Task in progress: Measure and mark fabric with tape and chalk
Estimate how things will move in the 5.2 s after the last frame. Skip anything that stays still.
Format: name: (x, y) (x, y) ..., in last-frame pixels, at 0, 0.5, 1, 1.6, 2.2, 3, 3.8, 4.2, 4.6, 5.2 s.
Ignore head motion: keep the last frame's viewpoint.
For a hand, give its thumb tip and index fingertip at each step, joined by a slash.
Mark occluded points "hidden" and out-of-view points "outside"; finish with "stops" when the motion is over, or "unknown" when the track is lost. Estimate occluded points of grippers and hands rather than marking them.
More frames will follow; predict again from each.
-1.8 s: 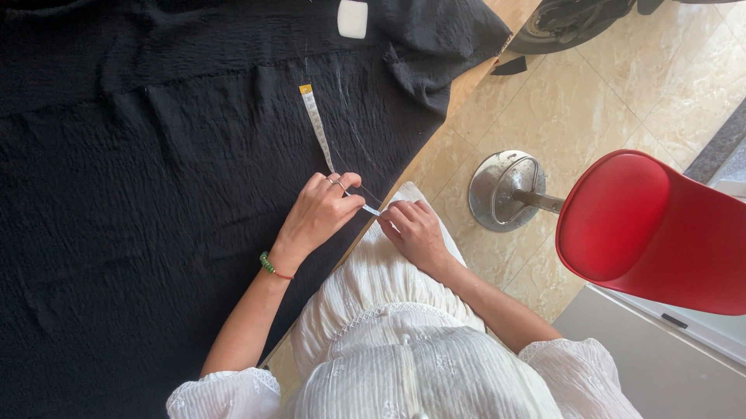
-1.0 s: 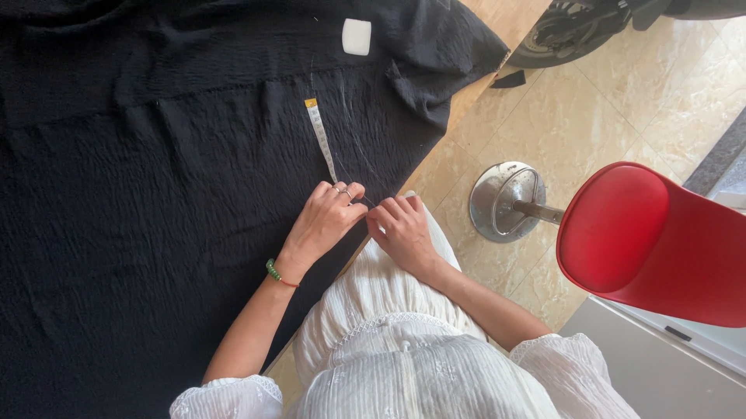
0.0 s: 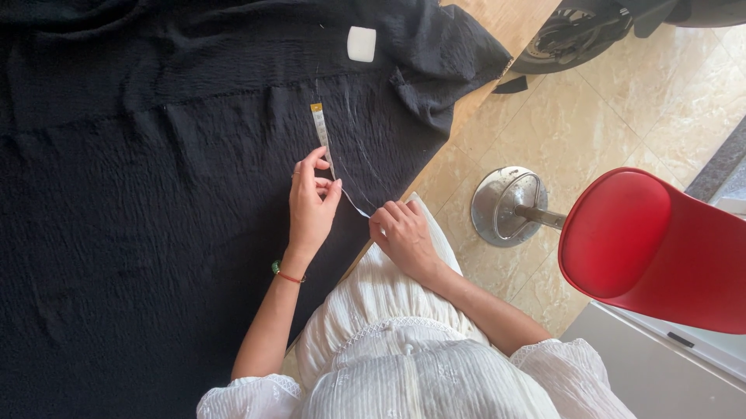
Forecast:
white tailor's chalk: (361, 44) (361, 44) (361, 44) (361, 44) (361, 44) (361, 44) (314, 89) (306, 97) (302, 100) (298, 106)
left hand: (335, 183)/(323, 150) (328, 178)/(311, 143) (326, 172)/(305, 136) (320, 148)/(297, 113) (315, 136)/(294, 106) (318, 134)/(317, 120) (318, 136)/(314, 122) (317, 137)/(313, 122) (301, 142)/(306, 124) (307, 150)/(300, 111)
right hand: (375, 223)/(376, 226) (374, 222)/(376, 226) (373, 222)/(375, 225) (373, 223)/(375, 226) (372, 223)/(375, 226) (365, 176)/(379, 167) (322, 92)/(326, 86) (311, 98)/(309, 92) (310, 101)/(305, 97) (313, 110)/(307, 109)

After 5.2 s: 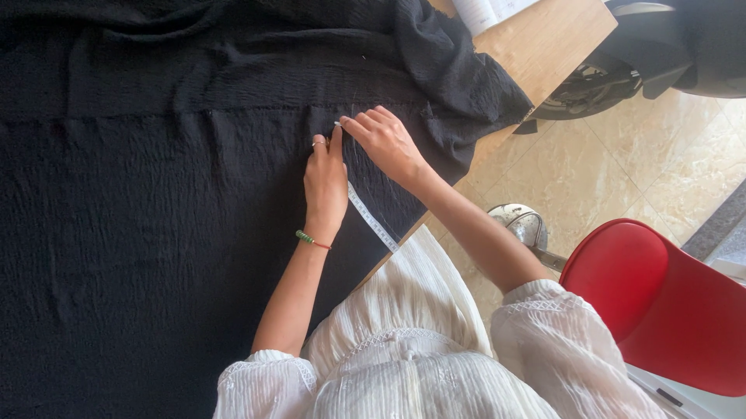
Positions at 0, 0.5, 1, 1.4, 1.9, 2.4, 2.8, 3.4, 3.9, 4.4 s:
white measuring tape: (359, 206) (366, 212) (445, 272) (564, 256) (535, 335) outside (682, 266) (544, 212) outside (670, 301)
white tailor's chalk: (338, 123) (418, 227) (420, 295) (436, 296) (457, 298) (479, 300) outside (713, 306) (702, 310) (554, 168)
left hand: (337, 164)/(337, 128) (336, 160)/(340, 130) (435, 239)/(444, 200) (419, 306)/(399, 312) (512, 329)/(515, 316) outside (316, 319)/(321, 304) (420, 278)/(424, 260) (469, 289)/(475, 271) (422, 275)/(423, 250)
right hand: (350, 129)/(345, 127) (425, 227)/(425, 224) (424, 293)/(423, 286) outside (515, 311)/(510, 297) (474, 298)/(471, 287) outside (566, 230)/(562, 234) (713, 304)/(714, 309) (567, 164)/(564, 167)

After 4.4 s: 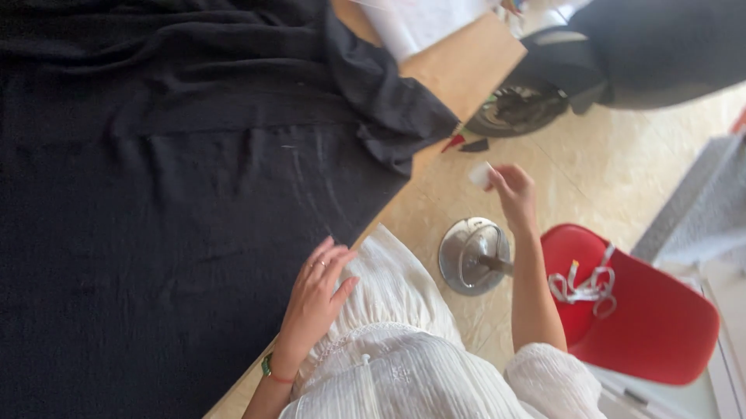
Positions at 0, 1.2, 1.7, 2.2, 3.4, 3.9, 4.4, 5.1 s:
white tailor's chalk: (480, 176) (384, 115) stops
long clear ruler with red edge: hidden outside (56, 194) (73, 185) (45, 182) (38, 185) (34, 183) (31, 181)
left hand: (355, 278)/(356, 255) (272, 185)/(226, 163) (185, 230)/(126, 227) (169, 198)/(112, 186) (149, 188)/(90, 179) (143, 191)/(95, 181) (145, 188)/(96, 180) (143, 187)/(98, 175)
right hand: (490, 171)/(489, 174) (348, 27)/(353, 2) (250, 186)/(241, 159) (288, 175)/(293, 154) (281, 172)/(288, 153) (266, 179)/(270, 158) (270, 179)/(273, 158) (285, 192)/(278, 164)

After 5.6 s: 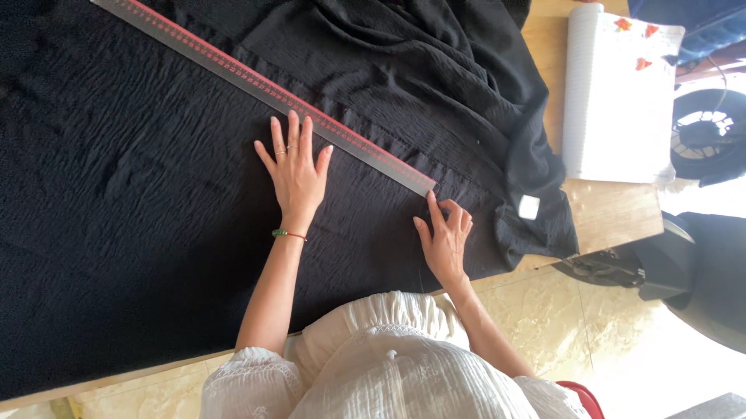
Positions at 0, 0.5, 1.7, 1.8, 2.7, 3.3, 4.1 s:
white tailor's chalk: (528, 207) (528, 207) (528, 209) (528, 208) (527, 205) (484, 146) outside
long clear ruler with red edge: (263, 91) (268, 96) (264, 96) (262, 94) (273, 94) (254, 96) (227, 66)
left hand: (332, 147)/(308, 118) (330, 150)/(307, 119) (326, 149)/(303, 119) (326, 148)/(301, 119) (328, 137)/(307, 119) (230, 83)/(209, 74) (210, 49)/outside
right hand: (417, 218)/(429, 194) (417, 220)/(430, 196) (519, 202)/(537, 188) (519, 203)/(535, 195) (518, 207)/(542, 207) (490, 143)/(497, 127) outside

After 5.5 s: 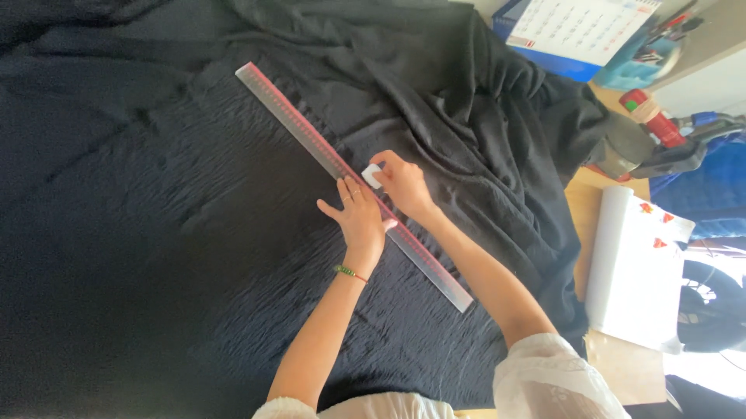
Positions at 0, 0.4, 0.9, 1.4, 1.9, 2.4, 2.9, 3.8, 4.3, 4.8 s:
white tailor's chalk: (372, 176) (359, 171) (451, 251) (475, 288) (472, 284) (500, 315) (456, 305) (442, 323) (443, 344) (457, 342)
long clear ruler with red edge: (353, 185) (354, 187) (357, 186) (363, 191) (370, 197) (367, 202) (351, 192) (338, 202) (325, 232) (337, 214)
left hand: (392, 225)/(359, 185) (392, 226)/(360, 186) (444, 287)/(442, 265) (460, 331)/(464, 297) (478, 343)/(475, 312) (475, 354)/(472, 321) (423, 401)/(420, 360) (412, 349)/(407, 318) (379, 305)/(379, 289) (397, 278)/(397, 262)
right hand: (377, 176)/(374, 164) (361, 169)/(359, 159) (455, 252)/(452, 238) (478, 289)/(474, 278) (474, 286)/(476, 275) (507, 319)/(509, 313) (450, 306)/(463, 301) (447, 321)/(446, 328) (445, 344)/(449, 350) (459, 339)/(458, 340)

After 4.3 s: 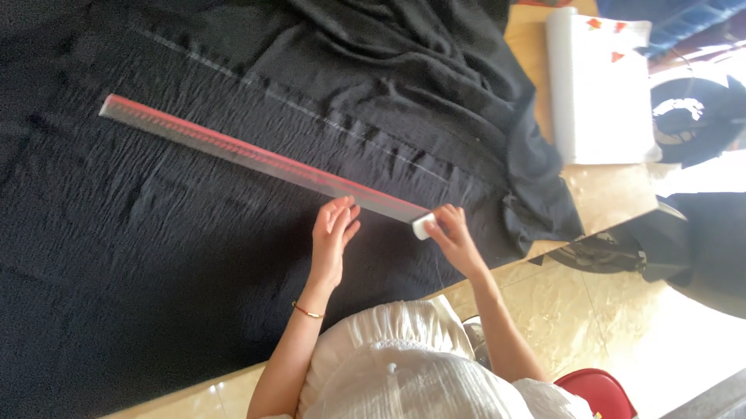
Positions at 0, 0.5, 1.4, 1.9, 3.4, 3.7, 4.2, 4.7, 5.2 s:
long clear ruler with red edge: (266, 162) (268, 138) (278, 104) stops
left hand: (346, 211)/(344, 199) (354, 180)/(353, 168) (365, 161)/(357, 150) (384, 189)/(373, 159) (389, 189)/(376, 157) stops

